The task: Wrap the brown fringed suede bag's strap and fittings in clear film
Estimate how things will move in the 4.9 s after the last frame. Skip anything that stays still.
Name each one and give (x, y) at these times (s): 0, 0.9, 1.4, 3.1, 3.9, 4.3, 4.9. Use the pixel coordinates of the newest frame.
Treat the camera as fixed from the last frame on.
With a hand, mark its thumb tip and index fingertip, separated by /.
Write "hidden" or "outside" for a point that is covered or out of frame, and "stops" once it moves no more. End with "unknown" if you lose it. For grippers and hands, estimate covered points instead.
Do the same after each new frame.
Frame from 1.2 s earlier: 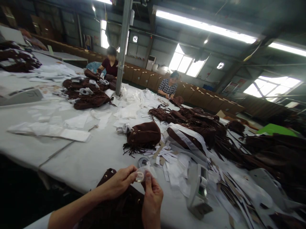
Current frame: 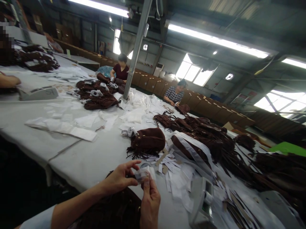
brown suede bag strap with gold buckle: (136, 175) (139, 170) (141, 168) (133, 160) (131, 160) (127, 161) (120, 161)
translucent film sleeve: (146, 173) (154, 164) (156, 164) (143, 149) (139, 150) (136, 154) (132, 160)
left hand: (137, 183)/(141, 163) (133, 175)/(133, 174) (138, 170)/(136, 170) (134, 160)/(133, 161) (131, 158)/(131, 156) (124, 165)/(123, 168) (116, 162)/(120, 162)
right hand: (146, 178)/(146, 171) (150, 164)/(150, 163) (150, 166)/(151, 162) unknown

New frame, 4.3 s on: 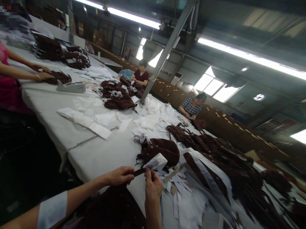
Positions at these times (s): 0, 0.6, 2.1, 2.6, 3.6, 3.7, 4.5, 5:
brown suede bag strap with gold buckle: (139, 172) (131, 170) (127, 180) (135, 186) (135, 185) (135, 186) (161, 190) (160, 188)
translucent film sleeve: (149, 167) (143, 172) (132, 180) (139, 186) (139, 185) (138, 185) (162, 190) (161, 188)
left hand: (135, 175)/(133, 178) (128, 170)/(131, 171) (119, 182)/(120, 181) (118, 185)/(119, 184) (113, 184)/(116, 181) (112, 185)/(116, 182) (163, 192)/(160, 202) (157, 192)/(151, 197)

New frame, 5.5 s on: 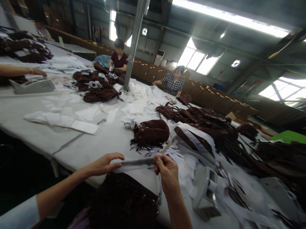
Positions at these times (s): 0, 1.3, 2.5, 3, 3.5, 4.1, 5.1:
brown suede bag strap with gold buckle: (138, 163) (142, 157) (135, 155) (140, 158) (136, 161) (133, 159) (131, 163)
translucent film sleeve: (138, 163) (142, 157) (135, 155) (140, 157) (136, 160) (133, 158) (131, 162)
left hand: (125, 161)/(127, 159) (136, 159)/(131, 162) (135, 151)/(135, 146) (138, 158)/(140, 153) (137, 160)/(137, 162) (133, 154)/(130, 161) (130, 157)/(131, 166)
right hand: (154, 154)/(153, 156) (148, 161)/(147, 155) (135, 158)/(136, 157) (136, 162)/(140, 158) (133, 162)/(134, 161) (129, 162)/(127, 164) (135, 163)/(132, 154)

